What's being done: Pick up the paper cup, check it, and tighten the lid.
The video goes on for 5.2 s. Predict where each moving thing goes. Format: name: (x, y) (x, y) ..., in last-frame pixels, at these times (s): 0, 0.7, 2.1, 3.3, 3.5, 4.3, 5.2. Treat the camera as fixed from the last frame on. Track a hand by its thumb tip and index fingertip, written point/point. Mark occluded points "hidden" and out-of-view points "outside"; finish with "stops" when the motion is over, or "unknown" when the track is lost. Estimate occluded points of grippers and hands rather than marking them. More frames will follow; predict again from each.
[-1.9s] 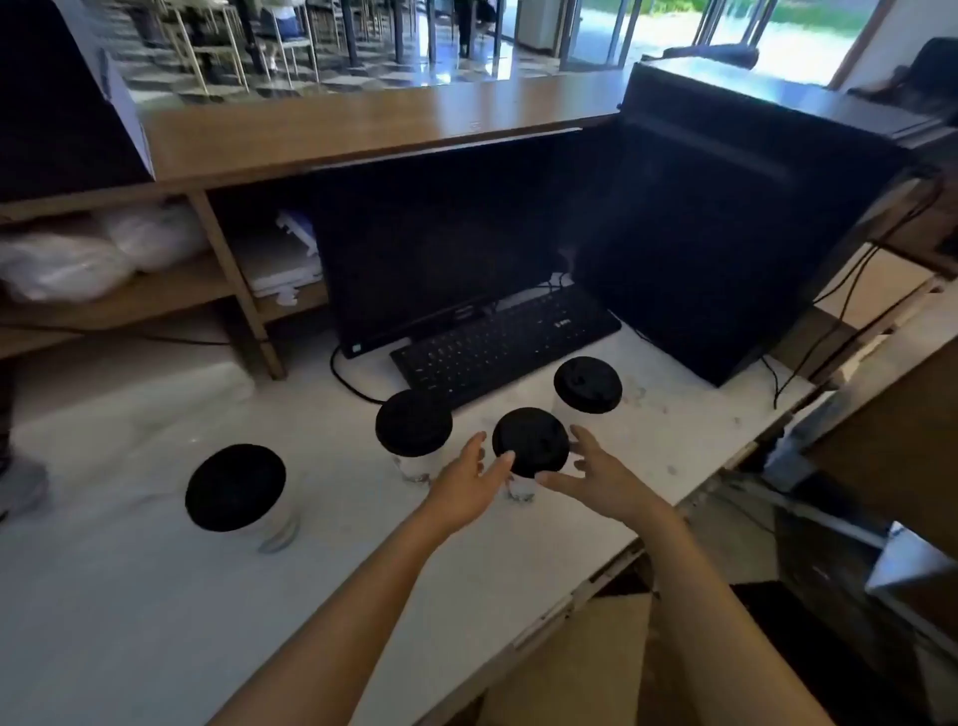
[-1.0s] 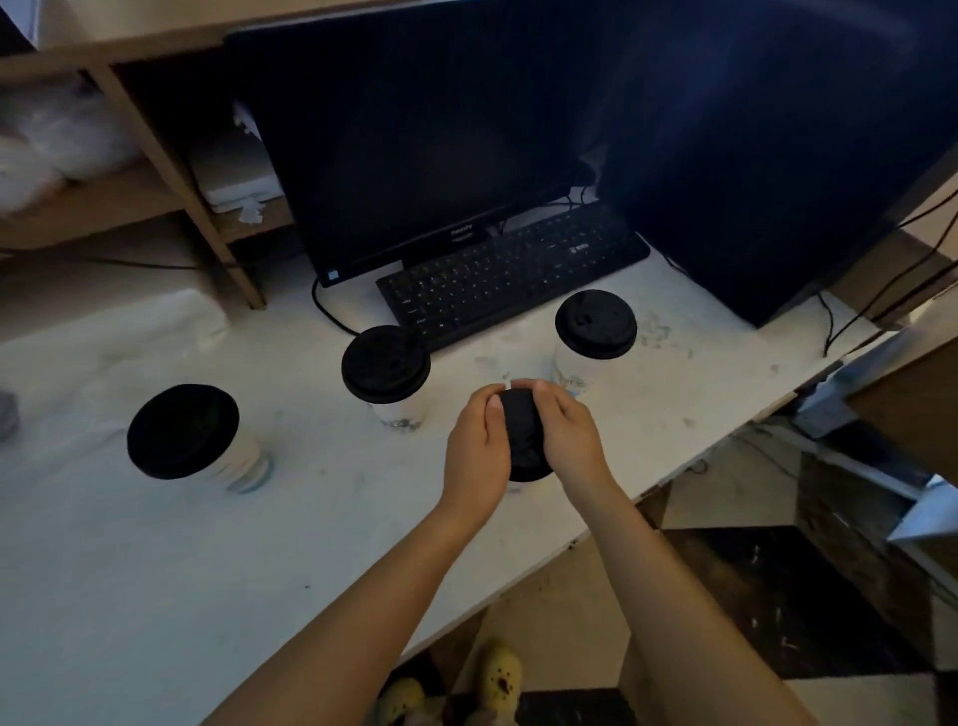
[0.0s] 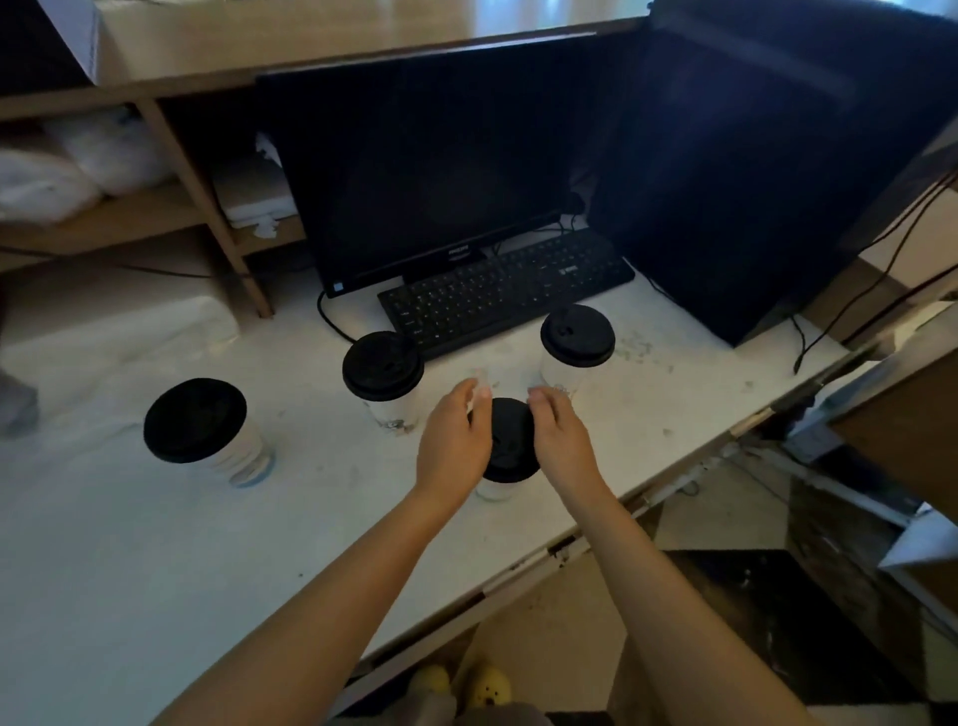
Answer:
white paper cup with black lid: (506, 448) (506, 452) (500, 468) (502, 458) (525, 402) (627, 183) (622, 177)
left hand: (484, 384)/(489, 394) (511, 397)/(524, 388) (540, 408)/(525, 392) (545, 404)/(525, 389) (600, 334)/(571, 312) (687, 139)/(643, 49) (573, 96)/(555, 4)
right hand: (537, 391)/(524, 387) (543, 398)/(516, 409) (463, 486)/(500, 439) (465, 480)/(495, 429) (489, 419)/(525, 362) (586, 249)/(678, 130) (701, 158)/(684, 153)

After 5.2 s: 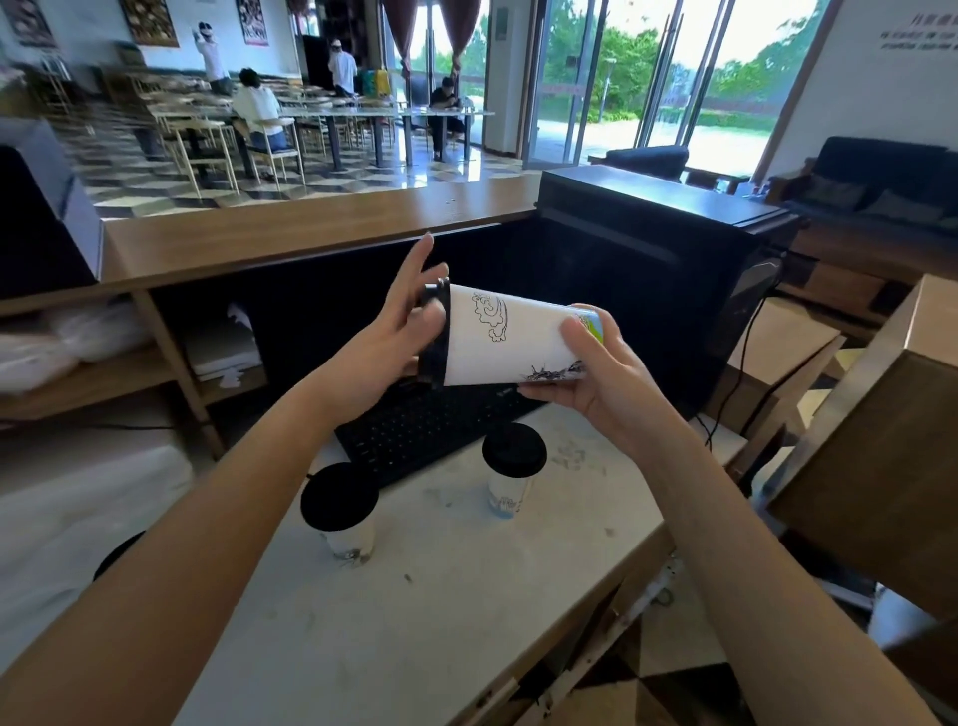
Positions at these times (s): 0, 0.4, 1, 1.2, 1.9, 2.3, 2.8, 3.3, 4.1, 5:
white paper cup with black lid: (506, 338) (486, 337) (490, 314) (488, 308) (526, 266) (514, 164) (491, 234) (460, 217) (437, 163) (562, 274)
left hand: (458, 305)/(449, 244) (476, 345)/(444, 303) (414, 277)/(438, 276) (425, 290)/(465, 305) (519, 286)/(498, 281) (510, 243)/(510, 209) (492, 307)/(489, 270) (441, 242)/(479, 255) (432, 121)/(417, 119) (579, 280)/(572, 264)
right hand: (558, 322)/(550, 317) (541, 305)/(532, 292) (533, 287)/(533, 256) (530, 288)/(532, 223) (544, 220)/(527, 228) (494, 127)/(502, 116) (463, 217)/(476, 191) (445, 198)/(455, 173) (454, 249)/(460, 231) (556, 306)/(564, 261)

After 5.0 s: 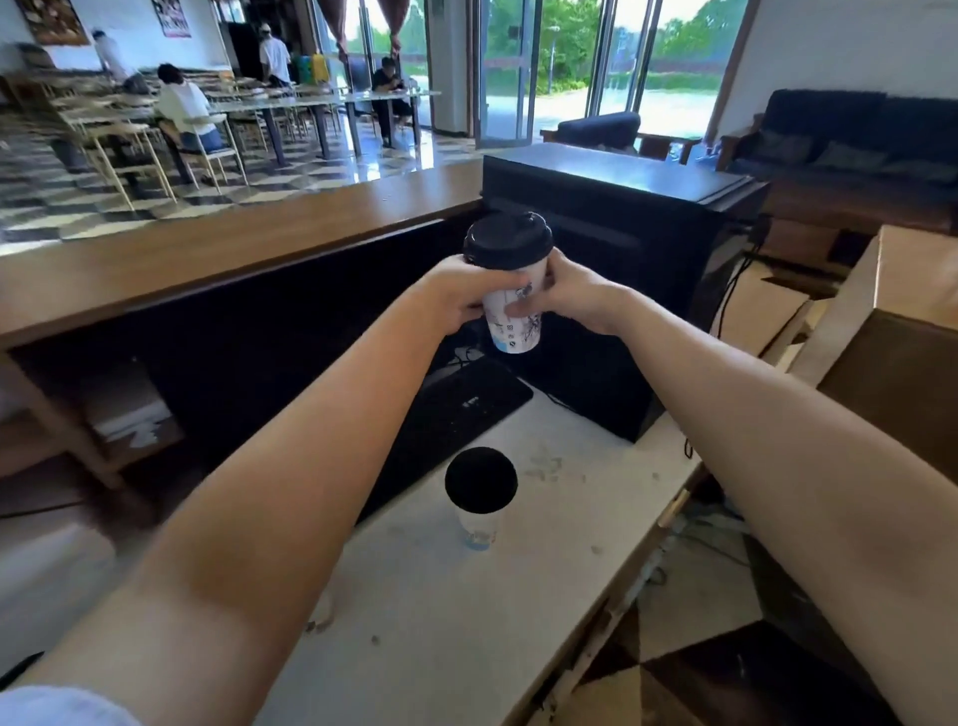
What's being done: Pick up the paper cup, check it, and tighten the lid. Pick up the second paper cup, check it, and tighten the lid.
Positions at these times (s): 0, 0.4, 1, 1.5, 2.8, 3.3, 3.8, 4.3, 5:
white paper cup with black lid: (510, 280) (560, 363) (560, 402) stops
white paper cup with black lid: (481, 495) (481, 495) (481, 495) (481, 495) (448, 524) (444, 528) (428, 539) (434, 537) (432, 544)
left hand: (530, 286)/(521, 266) (590, 371)/(556, 350) (587, 413)/(546, 386) (574, 416)/(536, 398) (424, 490)/(430, 480) (418, 474)/(437, 478) (381, 469)/(398, 477) (397, 491)/(410, 498) (409, 453)/(406, 472)
right hand: (508, 318)/(513, 262) (554, 398)/(561, 353) (552, 430)/(559, 393) (558, 435)/(562, 399) (452, 476)/(435, 481) (458, 481)/(439, 485) (441, 482)/(432, 474) (419, 484)/(410, 511) (461, 505)/(451, 504)

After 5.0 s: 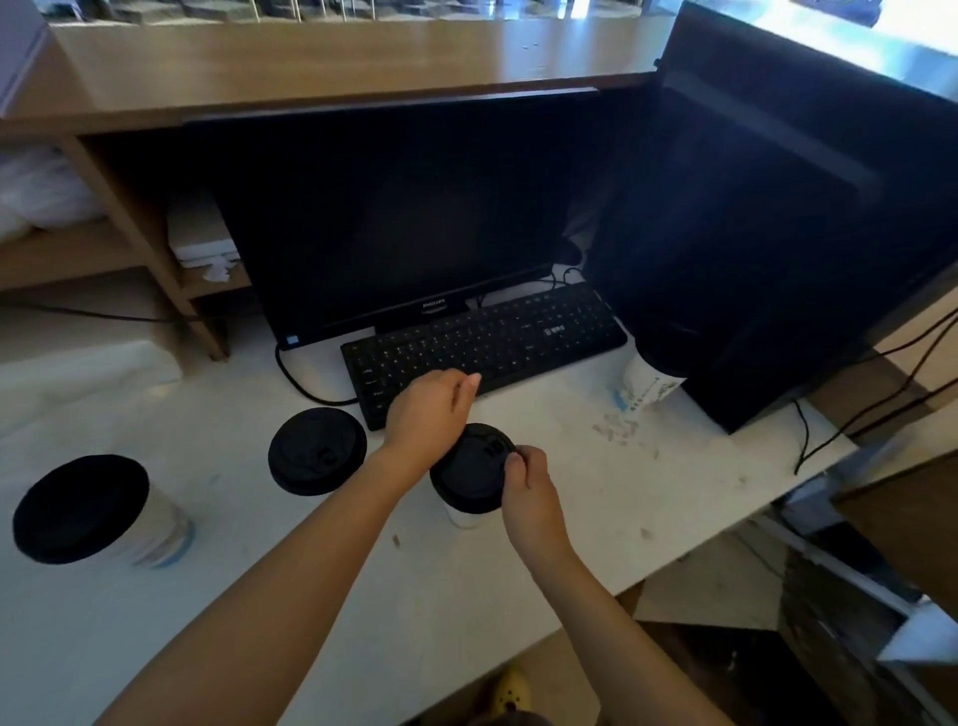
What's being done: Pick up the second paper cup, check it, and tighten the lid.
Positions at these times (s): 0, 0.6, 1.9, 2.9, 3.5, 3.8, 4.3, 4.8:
white paper cup with black lid: (473, 475) (479, 474) (467, 492) (460, 495) (462, 489) (511, 411) (583, 274) (560, 279)
left hand: (475, 373)/(465, 391) (465, 416)/(475, 419) (520, 442)/(513, 415) (496, 433)/(485, 415) (502, 435)/(489, 426) (571, 332)/(555, 308) (693, 196)/(601, 108) (554, 284)/(530, 169)
right hand: (516, 448)/(505, 441) (489, 416)/(467, 427) (449, 529)/(466, 458) (435, 537)/(464, 469) (442, 536)/(461, 465) (494, 460)/(521, 400) (565, 334)/(627, 242) (690, 238)/(581, 302)

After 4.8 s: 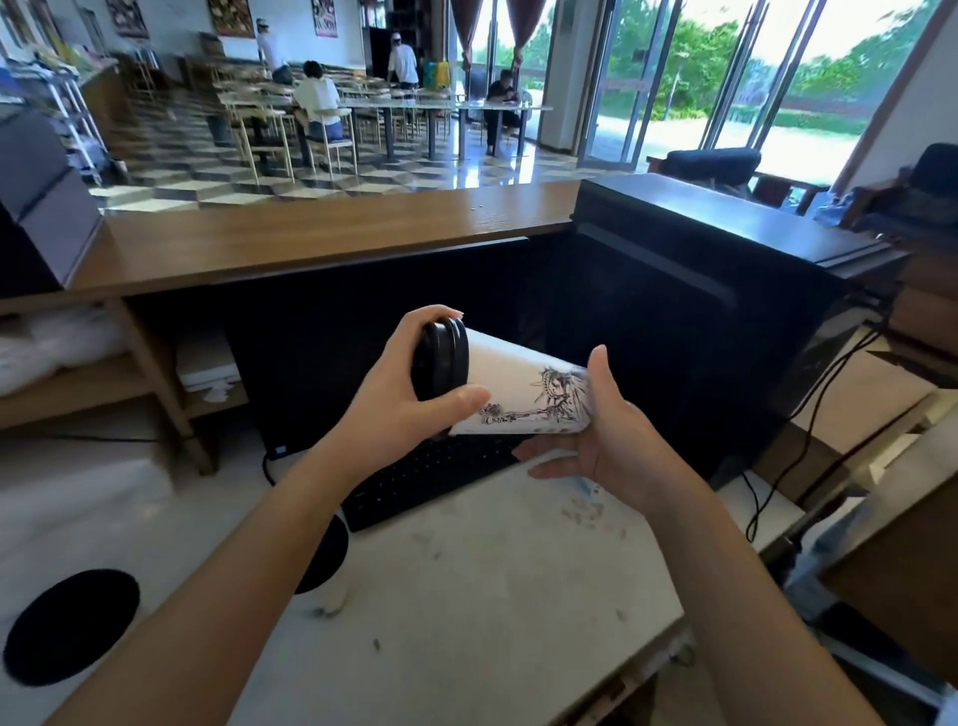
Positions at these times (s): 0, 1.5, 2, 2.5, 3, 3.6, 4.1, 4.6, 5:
white paper cup with black lid: (503, 383) (520, 357) (507, 361) (510, 370) (530, 379) (534, 252) (518, 261) (521, 259) (509, 296)
left hand: (483, 390)/(464, 314) (469, 359)/(441, 275) (484, 352)/(466, 315) (480, 334)/(458, 292) (527, 401)/(503, 342) (534, 323)/(507, 280) (522, 334)/(508, 291) (490, 289)/(507, 305) (479, 269)/(484, 273)
right hand: (587, 349)/(519, 400) (552, 348)/(564, 326) (567, 335)/(555, 320) (549, 364)/(553, 315) (566, 367)/(537, 355) (531, 220)/(539, 206) (490, 238)/(514, 209) (531, 238)/(561, 215) (528, 347)/(543, 308)

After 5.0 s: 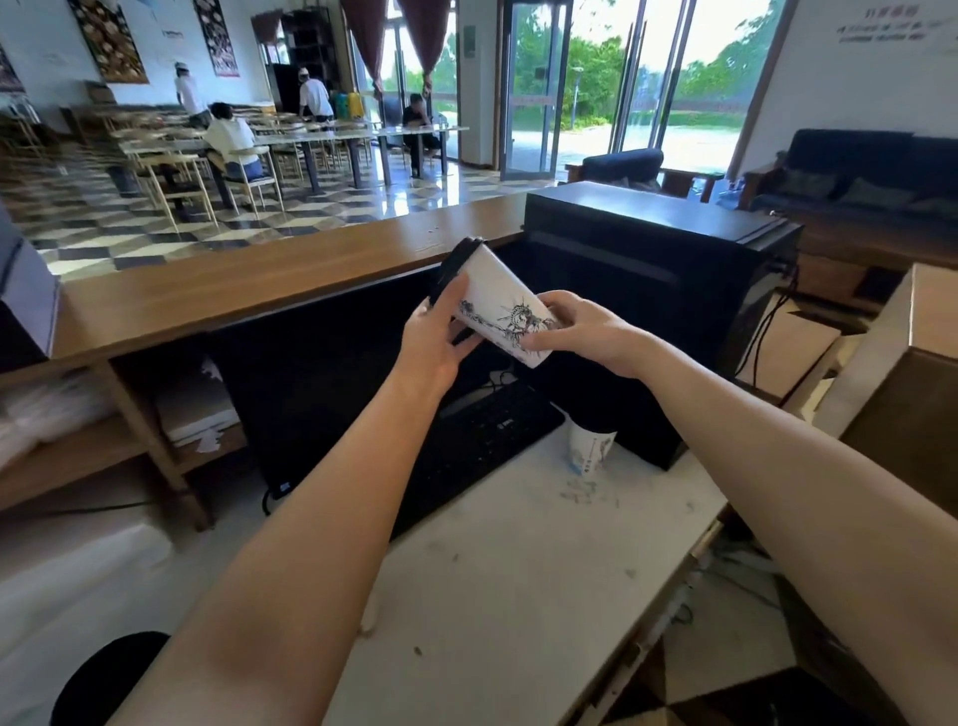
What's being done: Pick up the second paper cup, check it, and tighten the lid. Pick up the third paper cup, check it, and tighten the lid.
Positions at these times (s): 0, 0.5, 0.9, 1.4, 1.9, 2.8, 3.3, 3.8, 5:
white paper cup with black lid: (495, 302) (581, 304) (659, 371) (653, 452) (643, 457) stops
white paper cup with black lid: (393, 570) (393, 570) (393, 570) (393, 570) (393, 570) (393, 570) (393, 570) (256, 637) (259, 643)
left hand: (467, 282)/(468, 286) (597, 291)/(564, 246) (672, 377)/(654, 361) (674, 462)/(643, 446) (657, 472)/(628, 450) (538, 608)/(524, 598) (296, 630)/(282, 632) (294, 567)/(312, 558) (320, 537)/(315, 534)
right hand: (519, 345)/(524, 309) (581, 330)/(578, 288) (656, 400)/(659, 354) (650, 471)/(658, 436) (642, 479)/(653, 445) (536, 557)/(559, 553) (383, 597)/(381, 554) (359, 538)/(356, 540) (350, 571)/(358, 551)

